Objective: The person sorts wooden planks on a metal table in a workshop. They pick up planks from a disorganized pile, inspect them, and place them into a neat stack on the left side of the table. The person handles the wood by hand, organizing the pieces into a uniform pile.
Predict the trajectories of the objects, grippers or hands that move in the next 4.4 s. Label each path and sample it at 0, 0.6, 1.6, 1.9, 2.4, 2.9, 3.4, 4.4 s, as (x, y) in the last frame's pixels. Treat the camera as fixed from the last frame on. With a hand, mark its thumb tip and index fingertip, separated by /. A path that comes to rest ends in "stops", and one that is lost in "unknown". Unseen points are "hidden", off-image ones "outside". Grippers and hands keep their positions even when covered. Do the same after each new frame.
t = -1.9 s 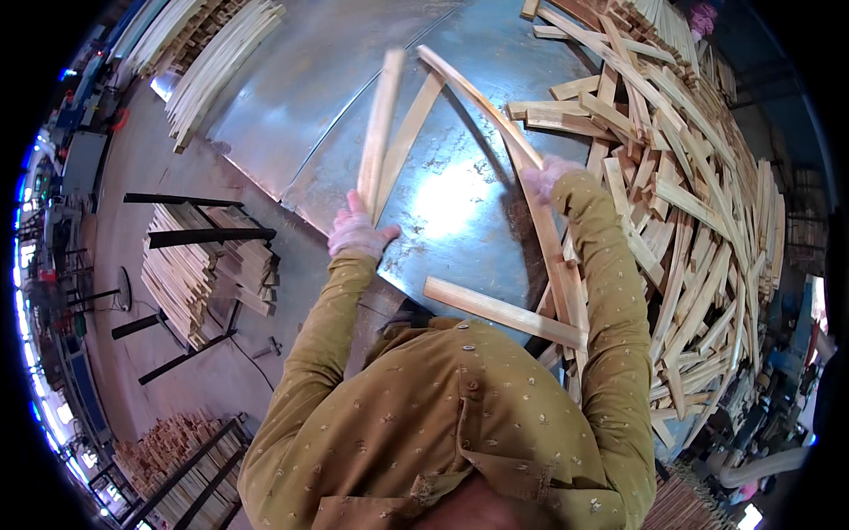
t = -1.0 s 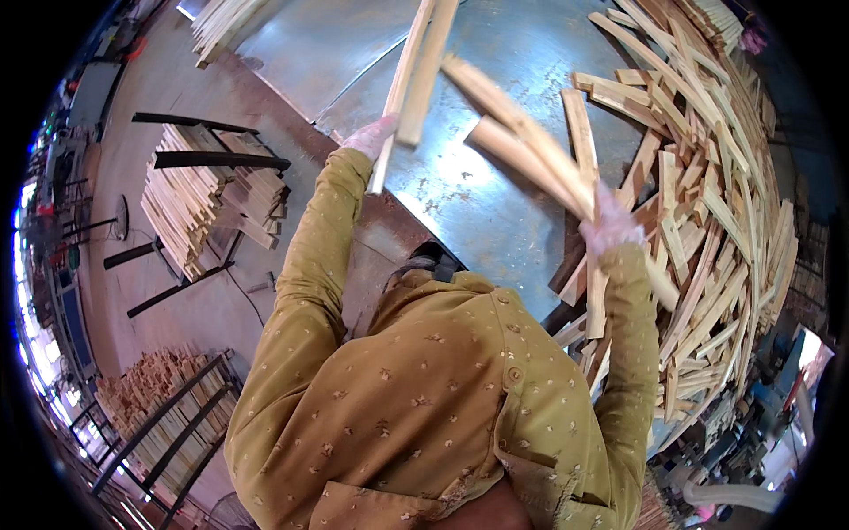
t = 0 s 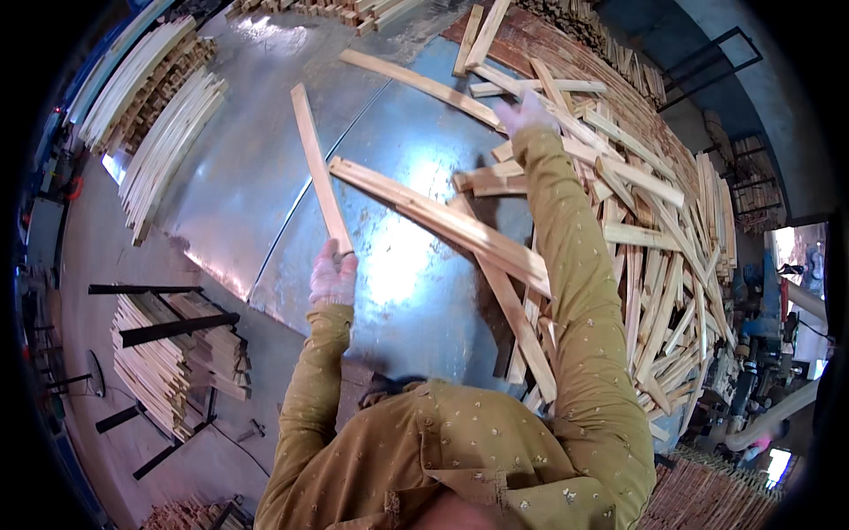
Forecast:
pale wooden plank: (422, 85) (396, 76) (414, 183) (336, 231) (347, 230) (308, 209) (222, 194) (334, 217)
tan wooden plank: (320, 168) (305, 155) (305, 155) (305, 155) (310, 159) (299, 162) (208, 161) (327, 201)
long curved wooden plank: (444, 223) (444, 223) (444, 223) (455, 220) (483, 243) (320, 195) (304, 170) (369, 208)
curved pale wooden plank: (577, 139) (545, 173) (550, 165) stops
flat wooden plank: (507, 298) (507, 298) (507, 298) (507, 298) (507, 298) (507, 298) (507, 298) (486, 253)
left hand: (351, 259)/(331, 243) (422, 92)/(435, 78) (407, 174)/(417, 164) (346, 262)/(346, 253) (348, 265)/(352, 252) (304, 245)/(307, 230) (228, 248)/(224, 226) (360, 275)/(370, 272)
right hand: (498, 109)/(512, 98) (551, 185)/(546, 163) (450, 280)/(449, 261) (517, 274)/(527, 241) (424, 291)/(441, 261) (329, 229)/(341, 217) (332, 228)/(345, 215) (504, 312)/(523, 281)

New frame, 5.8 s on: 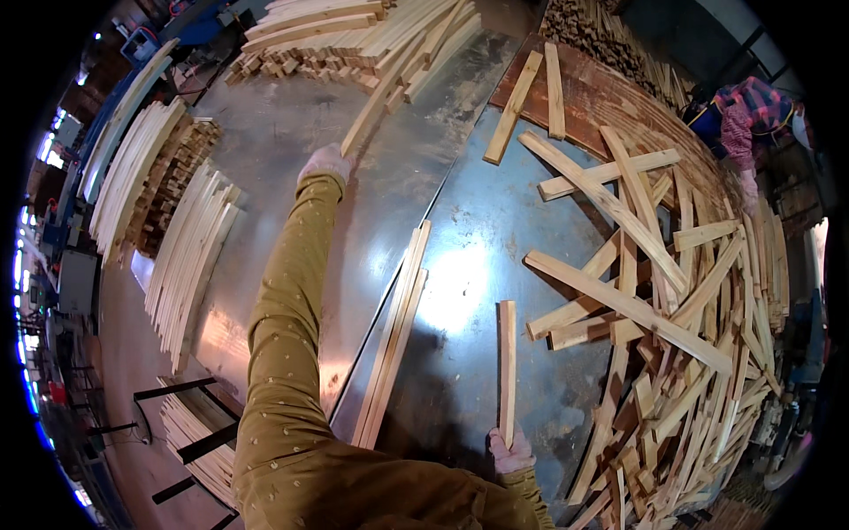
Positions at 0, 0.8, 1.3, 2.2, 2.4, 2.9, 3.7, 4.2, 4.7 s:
curved pale wooden plank: (630, 307) (630, 307) (598, 273) (607, 336) (607, 336) hidden hidden hidden hidden
flat wooden plank: (507, 374) (478, 349) (452, 399) (473, 377) (409, 404) (346, 351) (359, 358) (319, 399) (345, 430)
curved wooden plank: hidden hidden hidden hidden hidden hidden (484, 260) (322, 416) (352, 424)
left hand: (351, 159)/(336, 155) (465, 415)/(462, 386) (449, 448)/(462, 438) (438, 472)/(416, 430) (416, 484)/(422, 446) (371, 460)/(344, 419) (352, 456)/(353, 423) (297, 454)/(329, 448) (347, 509)/(366, 475)
right hand: (494, 437)/(505, 422) (495, 367)/(502, 350) (654, 334)/(671, 312) (458, 422)/(489, 391) (444, 426)/(451, 400) (427, 248)/(454, 229) (469, 152)/(484, 127) (308, 486)/(276, 474) (347, 455)/(374, 415)

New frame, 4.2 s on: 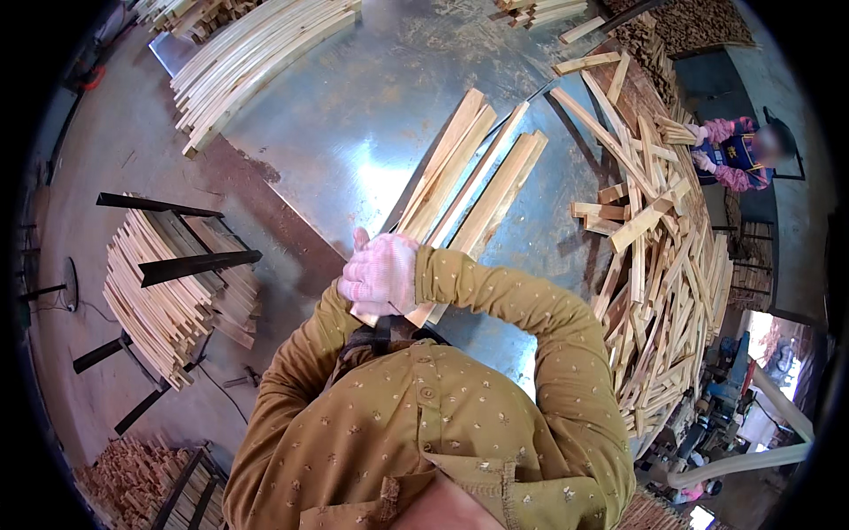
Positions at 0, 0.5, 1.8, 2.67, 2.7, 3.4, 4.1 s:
flat wooden plank: (424, 185) (434, 229) (195, 199) (113, 259) (123, 270) hidden hidden
curved wooden plank: (444, 192) (457, 216) (189, 178) (261, 152) (267, 163) (282, 226) (553, 330)
left hand: (367, 245)/(407, 246) (420, 318)/(427, 291) (267, 347)/(236, 272) (158, 308)/(157, 306) (162, 311)/(160, 311) (218, 311)/(223, 313) (486, 398)/(494, 374)
right hand: (363, 292)/(329, 268) (423, 259)/(460, 224) (202, 201)/(210, 193) (257, 172)/(260, 168) (268, 178)/(262, 178) (297, 245)/(284, 228) (442, 409)/(451, 380)

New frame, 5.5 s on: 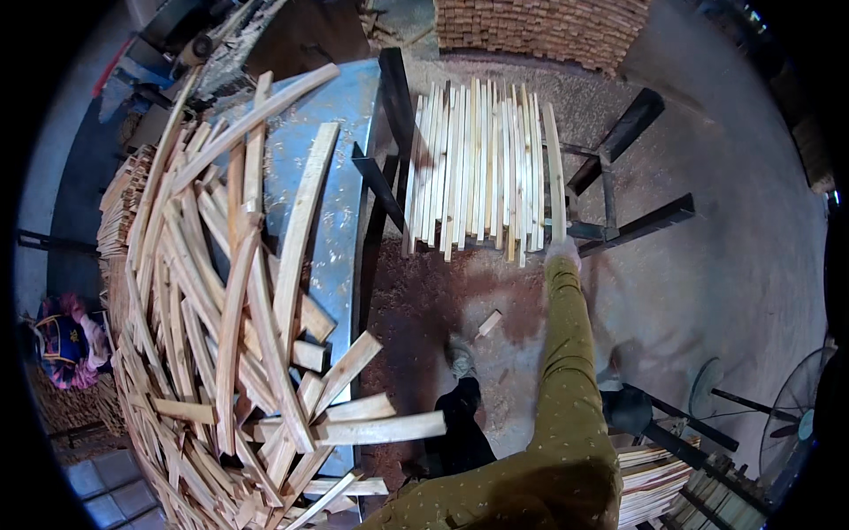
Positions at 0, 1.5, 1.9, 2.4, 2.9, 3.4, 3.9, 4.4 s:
left hand: (286, 499)/(289, 501) outside outside outside outside outside outside outside
right hand: (553, 240)/(560, 242) (322, 520)/(285, 517) outside outside outside outside outside outside

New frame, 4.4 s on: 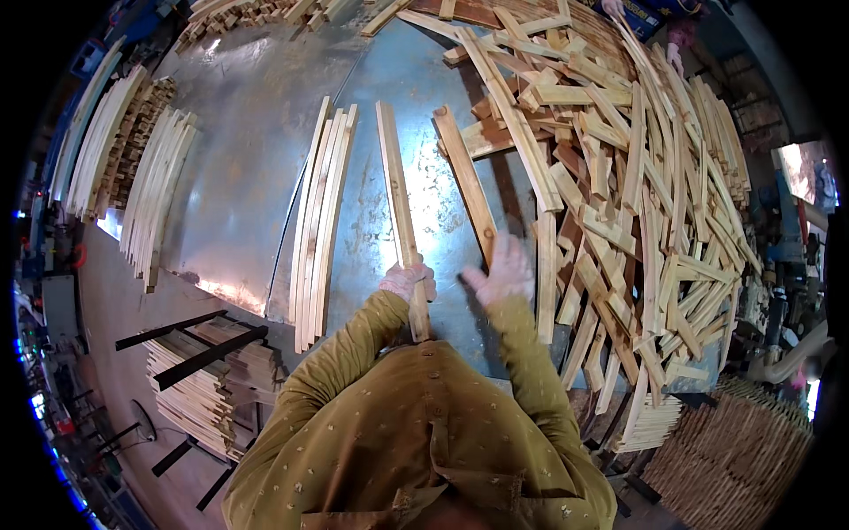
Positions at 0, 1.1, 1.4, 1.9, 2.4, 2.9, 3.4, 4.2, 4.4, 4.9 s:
brown knotted wooden plank: (468, 192) (395, 256) (397, 237) (411, 231) (386, 238) (397, 232) (388, 224) (379, 246) (374, 226) (394, 225)
pinkish wooden plank: (401, 212) (417, 227) (414, 217) (422, 217) (397, 229) (388, 230) (373, 217) (362, 232) (360, 215) (393, 218)
wide wooden plank: (515, 117) (506, 89) (528, 145) (437, 209) (414, 301) (395, 256) (388, 245) (379, 260) (376, 255) (407, 240)
tan wooden slat: hidden hidden hidden hidden hidden hidden (603, 308) (499, 290) (439, 200) (423, 225)
reddish wooden plank: (545, 272) (545, 272) (545, 272) (545, 272) (545, 272) (545, 272) (545, 272) (545, 272) (545, 272) (549, 247)
left hand: (421, 261)/(428, 270) (383, 309)/(403, 289) (380, 266)/(406, 274) (421, 283)/(415, 284) (364, 263)/(387, 278) (333, 298)/(379, 304) (346, 317)/(355, 305) (351, 326)/(352, 318) (371, 310)/(348, 294) (412, 316)/(358, 284)
right hand: (470, 265)/(494, 236) (532, 162)/(536, 148) (535, 212)/(528, 198) (427, 253)/(431, 241) (493, 191)/(487, 188) (431, 198)/(430, 195) (573, 306)/(575, 294) (503, 293)/(502, 267) (452, 258)/(466, 240) (503, 253)/(535, 239)

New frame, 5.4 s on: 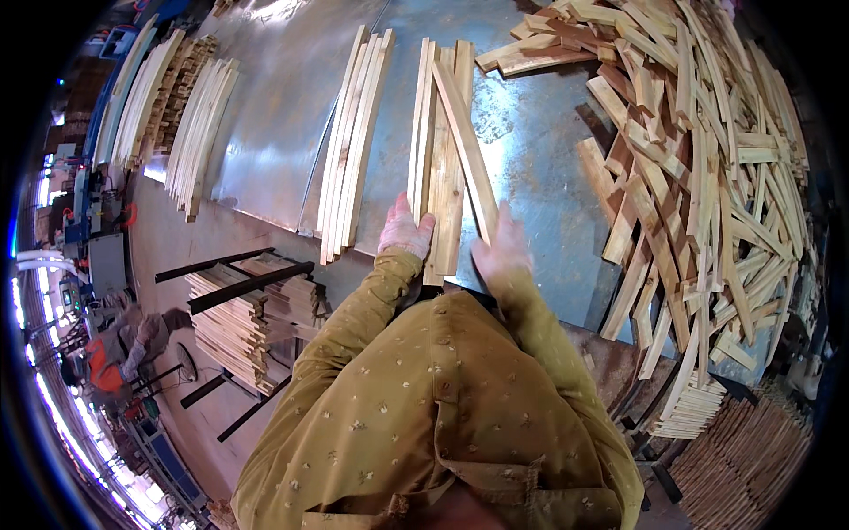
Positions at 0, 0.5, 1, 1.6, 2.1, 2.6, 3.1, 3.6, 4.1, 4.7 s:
brown knotted wooden plank: (422, 139) (461, 151) (422, 146) (387, 150) (284, 182) (276, 155) (278, 148) (287, 163) (264, 149) (178, 348)
pinkish wooden plank: (431, 139) (469, 151) (431, 147) (393, 152) (292, 183) (282, 154) (285, 148) (294, 163) (268, 145) (178, 343)
wide wooden plank: (447, 172) (442, 159) (441, 154) (401, 157) (303, 189) (289, 153) (291, 146) (302, 161) (274, 141) (178, 339)
tan wooden slat: (463, 99) (476, 144) (445, 153) (390, 153) (287, 185) (273, 156) (270, 147) (271, 142) (244, 143) (167, 349)
reddish wooden plank: (466, 152) (477, 154) (446, 156) (492, 159) (485, 166) (464, 152) (352, 14) outside hidden hidden
left hand: (432, 218)/(398, 195) (436, 213)/(439, 197) (442, 217)/(398, 180) (385, 205)/(374, 170) (303, 233)/(278, 202) (298, 226)/(267, 204) (301, 227)/(268, 207) (306, 247)/(266, 225) (275, 221)/(267, 214) (208, 340)/(204, 356)
right hand: (477, 240)/(508, 206) (439, 196)/(478, 174) (448, 181)/(462, 178) (520, 180)/(473, 189) (525, 184)/(482, 171) (450, 251)/(463, 241) (387, 76)/(398, 75) outside (386, 64)/(388, 59) (236, 186)/(229, 167)

